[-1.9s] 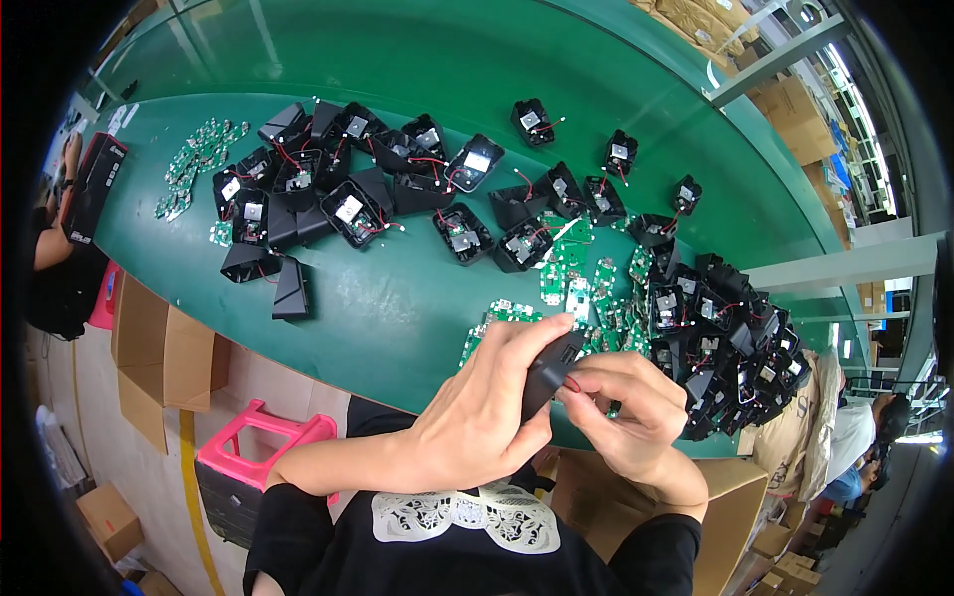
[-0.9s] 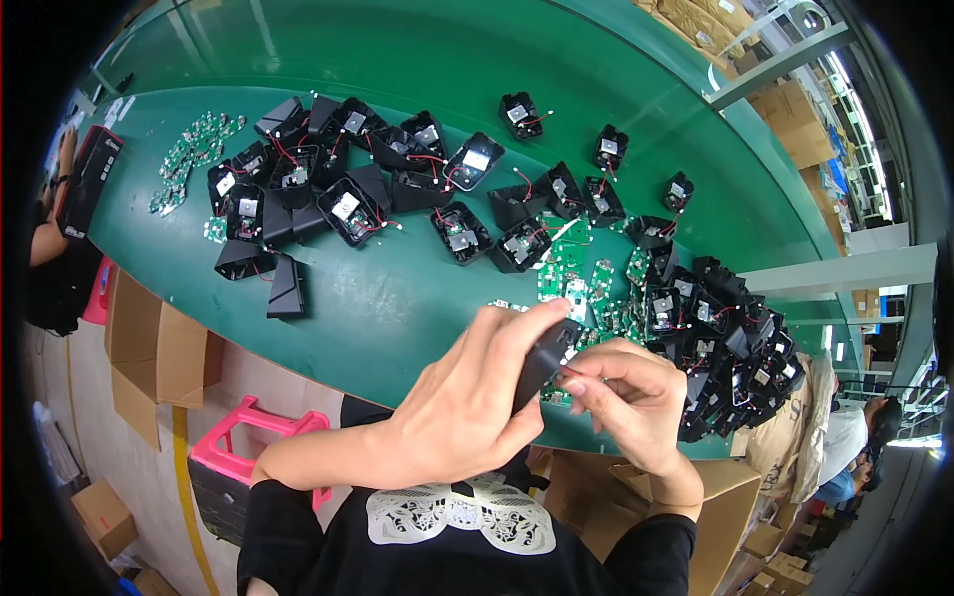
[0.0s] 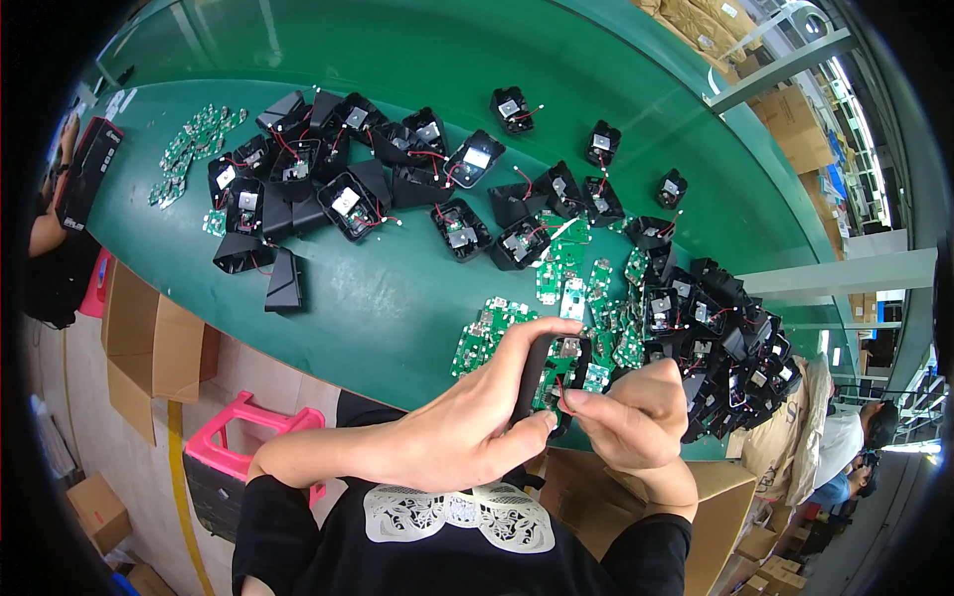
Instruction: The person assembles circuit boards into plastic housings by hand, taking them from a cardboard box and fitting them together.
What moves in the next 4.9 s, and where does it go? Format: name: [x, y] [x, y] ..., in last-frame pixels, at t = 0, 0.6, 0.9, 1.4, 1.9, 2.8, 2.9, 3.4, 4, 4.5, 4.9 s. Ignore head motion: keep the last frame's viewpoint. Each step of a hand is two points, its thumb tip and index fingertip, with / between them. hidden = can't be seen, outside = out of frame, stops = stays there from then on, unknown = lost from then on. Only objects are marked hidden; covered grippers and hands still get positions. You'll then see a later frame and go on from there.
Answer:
black plastic housing with circuit board: [555, 380] [550, 399] [547, 390] [545, 371] [532, 370] [522, 379] [455, 204] [260, 70] [281, 51] stops
black plastic housing with red wire: [513, 110] [513, 110] [513, 110] [513, 110] [513, 110] [513, 110] [513, 110] [513, 110] [509, 66] [503, 237] [549, 330]
green circuit board: hidden hidden hidden hidden hidden hidden hidden hidden [546, 230] [613, 287] [581, 344]
white paper strip: [562, 229] [562, 229] [562, 229] [562, 229] [562, 229] [562, 229] [562, 229] [562, 229] [562, 229] [651, 270] [659, 335]
left hand: [541, 422]/[560, 326] [530, 431]/[569, 342] [518, 420]/[565, 335] [530, 415]/[569, 317] [527, 405]/[542, 307] [510, 397]/[520, 315] [446, 168]/[467, 168] [261, 55]/[256, 46] [424, 114]/[469, 90] [520, 242]/[519, 255] [520, 340]/[549, 271]
right hand: [567, 405]/[572, 392] [556, 417]/[563, 398] [562, 425]/[566, 388] [561, 403]/[577, 371] [553, 388]/[557, 366] [603, 394]/[599, 375] [680, 360]/[685, 344] [618, 324]/[621, 306] [567, 259]/[570, 230] [637, 305]/[633, 295] [600, 360]/[582, 355]

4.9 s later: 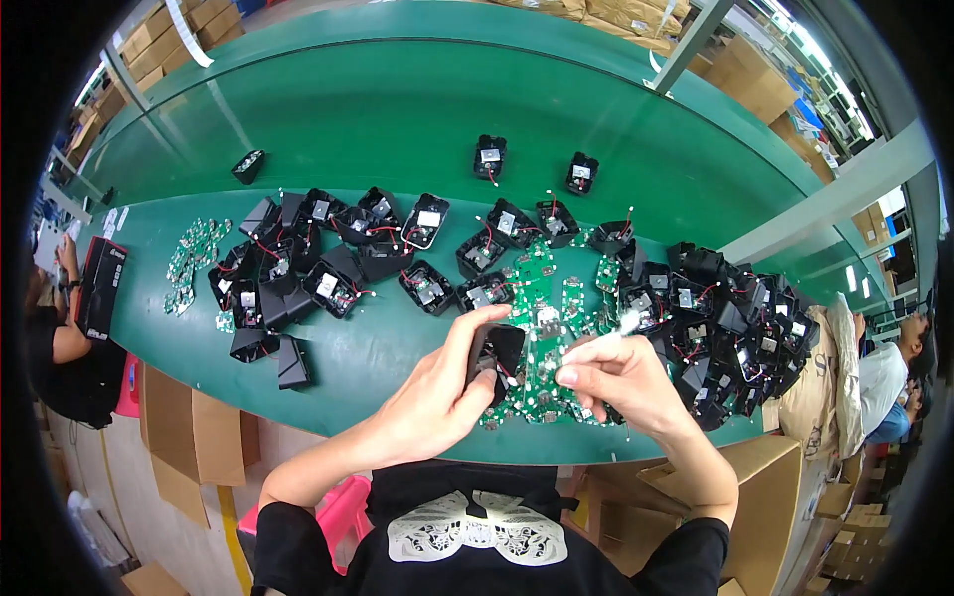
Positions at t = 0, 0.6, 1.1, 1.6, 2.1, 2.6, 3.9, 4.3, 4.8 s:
black plastic housing with red wire: [495, 362] [497, 356] [502, 360] [499, 373] [501, 380] [496, 371] [499, 386] [510, 401] [505, 399]
green circuit board: [546, 365] [528, 395] [527, 389] [520, 382] [514, 383] [515, 390] [530, 396] [526, 400] [522, 404]
white paper strip: [605, 340] [600, 375] [592, 371] [577, 372] [489, 305] stops
left hand: [487, 375]/[499, 307] [486, 365]/[508, 298] [497, 383]/[514, 304] [512, 408]/[513, 327] [501, 398]/[510, 335] [480, 389]/[506, 333] [522, 426]/[518, 337] [520, 432]/[532, 354] [494, 428]/[515, 349]
right hand: [565, 376]/[551, 375] [549, 408]/[539, 400] [543, 402]/[534, 391] [534, 401]/[525, 394] [511, 404]/[523, 348] [532, 421]/[527, 407] [540, 424]/[537, 402] [537, 432]/[538, 411] [540, 430]/[530, 407]

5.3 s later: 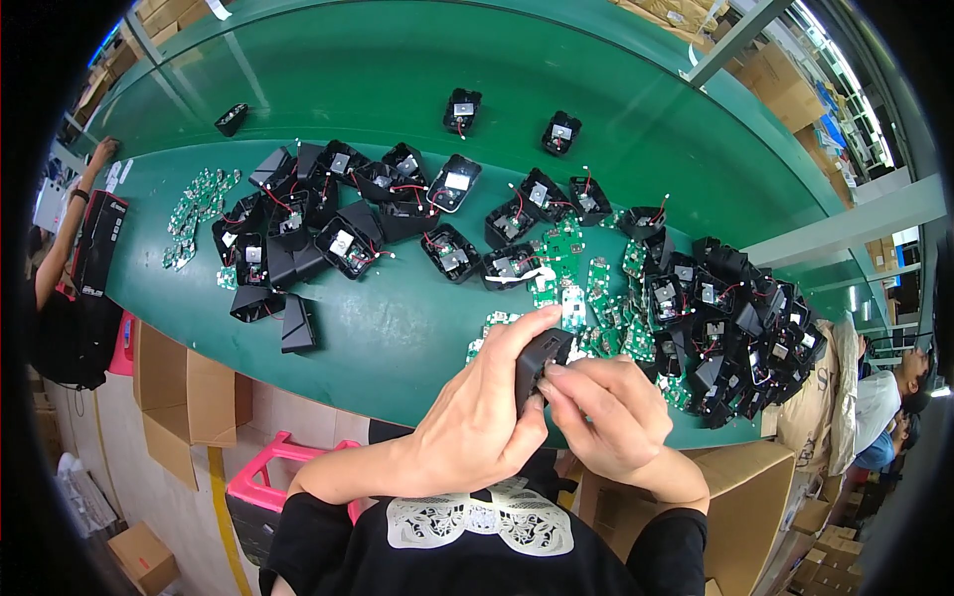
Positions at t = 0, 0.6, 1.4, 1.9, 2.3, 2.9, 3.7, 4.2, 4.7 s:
black plastic housing with red wire: [541, 370] [500, 351] [278, 100] stops
black plastic housing with red wire: [462, 110] [462, 110] [462, 110] [440, 100] [484, 213] [543, 384] [541, 378] [541, 377] [548, 369]
green circuit board: hidden hidden [564, 236] [553, 245] [625, 264] [606, 341] [596, 352] [597, 356] [575, 363]
left hand: [534, 395]/[542, 306] [512, 379]/[505, 292] [274, 93]/[278, 71] [417, 102]/[446, 87] [497, 210]/[508, 194] [533, 384]/[555, 346] [540, 384]/[550, 338] [535, 378]/[548, 335] [555, 403]/[565, 313]
right hand: [551, 384]/[556, 365] [537, 390]/[524, 366] [606, 300]/[605, 283] [560, 278]/[572, 251] [622, 270]/[606, 274] [612, 362]/[635, 356] [595, 405]/[615, 394] [607, 401]/[616, 394] [583, 410]/[591, 401]

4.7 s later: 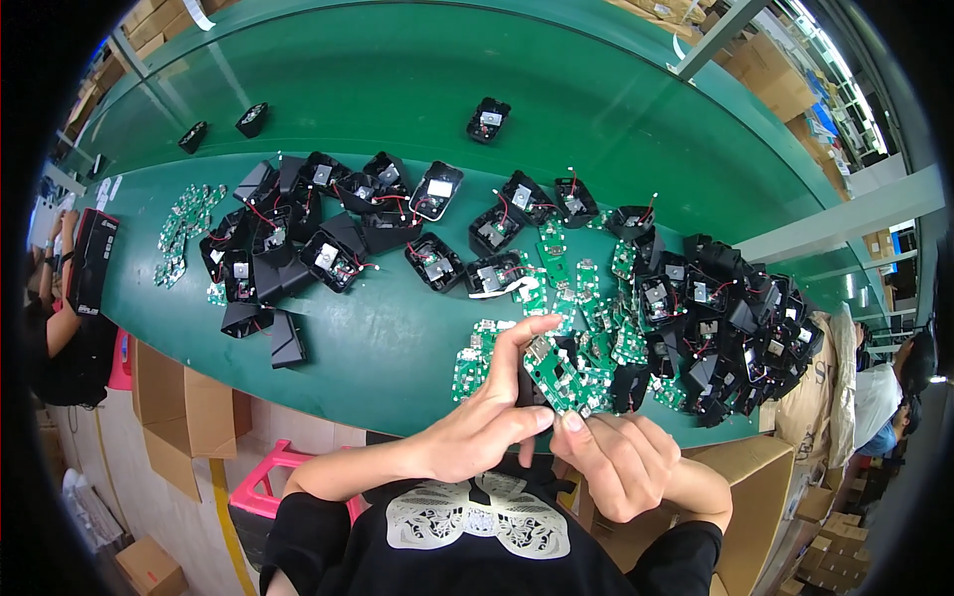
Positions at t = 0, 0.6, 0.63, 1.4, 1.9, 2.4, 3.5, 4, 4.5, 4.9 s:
black plastic housing with red wire: [534, 381] [541, 384] [544, 386] [551, 379] [557, 392] [532, 387] [556, 404] [546, 417] [554, 378] [543, 380]
green circuit board: [558, 377] [545, 385] [547, 386] [551, 379] [542, 383] [533, 387] [563, 410] [548, 419] [563, 380] [551, 382]
left hand: [541, 415]/[550, 322] [541, 393]/[542, 314] [542, 395]/[546, 317] [537, 390]/[557, 331] [520, 393]/[582, 334] [519, 417]/[546, 323] [551, 439]/[576, 352] [519, 449]/[571, 377] [543, 416]/[559, 325] [534, 417]/[553, 317]
right hand: [570, 421]/[577, 414] [568, 430]/[579, 405] [568, 422]/[585, 389] [545, 421]/[552, 342] [573, 424]/[565, 422] [573, 418]/[567, 407] [571, 425]/[578, 407] [578, 448]/[567, 436] [564, 394]/[576, 379] [570, 410]/[566, 392]

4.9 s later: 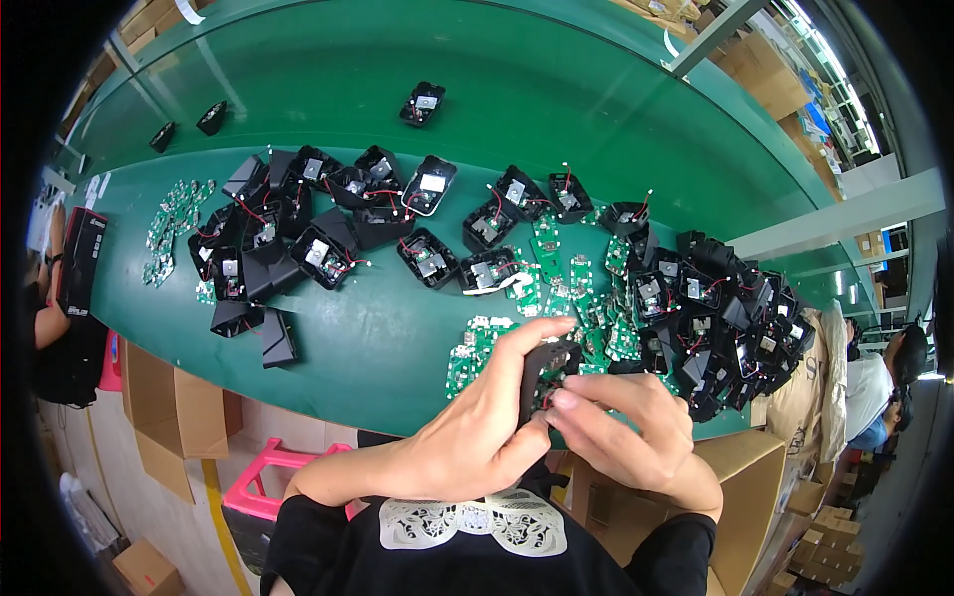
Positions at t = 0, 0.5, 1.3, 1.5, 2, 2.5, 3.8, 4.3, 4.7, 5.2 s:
black plastic housing with red wire: [547, 381] [558, 384] [545, 398] [537, 398] [475, 289] [275, 117] [274, 109] stops
black plastic housing with red wire: [422, 104] [422, 104] [422, 104] [422, 104] [422, 104] [422, 104] [524, 367] [560, 393] [560, 405] [559, 414]
green circuit board: [552, 381] hidden hidden hidden [496, 309] hidden hidden hidden hidden hidden
green circuit board: hidden hidden hidden hidden hidden hidden [559, 386] [556, 413] stops
left hand: [532, 415]/[552, 315] [550, 410]/[562, 323] [543, 409]/[550, 332] [539, 401]/[543, 338] [488, 321]/[490, 245] [277, 108]/[272, 101] [503, 365]/[516, 306] [525, 395]/[555, 341] [524, 412]/[563, 355] [547, 419]/[565, 360]
right hand: [569, 408]/[565, 391] [569, 393]/[571, 379] [564, 401]/[560, 385] [562, 408]/[557, 385] [547, 375]/[535, 333] [615, 301]/[607, 275] [598, 369]/[583, 334] [594, 393]/[583, 376] [592, 404]/[590, 372] [591, 399]/[582, 376]

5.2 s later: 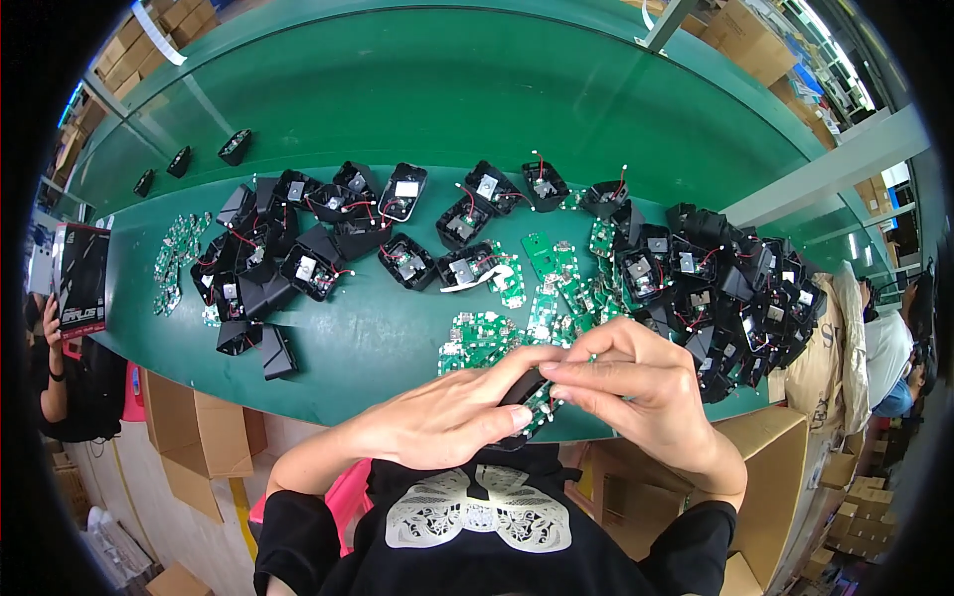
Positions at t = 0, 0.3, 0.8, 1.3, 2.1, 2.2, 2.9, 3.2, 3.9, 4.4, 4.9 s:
black plastic housing with red wire: [520, 402] [525, 401] [531, 394] [534, 396] [537, 391] [534, 391] [530, 361] [522, 349] [539, 359] [520, 340] [521, 342]
green circuit board: [538, 408] [537, 408] [540, 407] [541, 408] [540, 392] [538, 391] [538, 360] hidden hidden hidden hidden
left hand: [524, 409]/[545, 348] [520, 412]/[552, 338] [529, 420]/[545, 348] [525, 427]/[548, 353] [524, 408]/[537, 342] [527, 405]/[536, 337] [521, 379]/[526, 309] [505, 369]/[528, 300] [526, 382]/[525, 298] [508, 369]/[505, 276] [513, 371]/[509, 284]
right hand: [569, 386]/[553, 362] [566, 394]/[554, 366] [563, 388]/[553, 357] [567, 392]/[558, 365] [564, 389]/[560, 347] [563, 391]/[562, 341] [559, 373]/[559, 365] [556, 426]/[552, 414] [543, 406]/[540, 390] [554, 392]/[551, 363] [560, 383]/[553, 378]

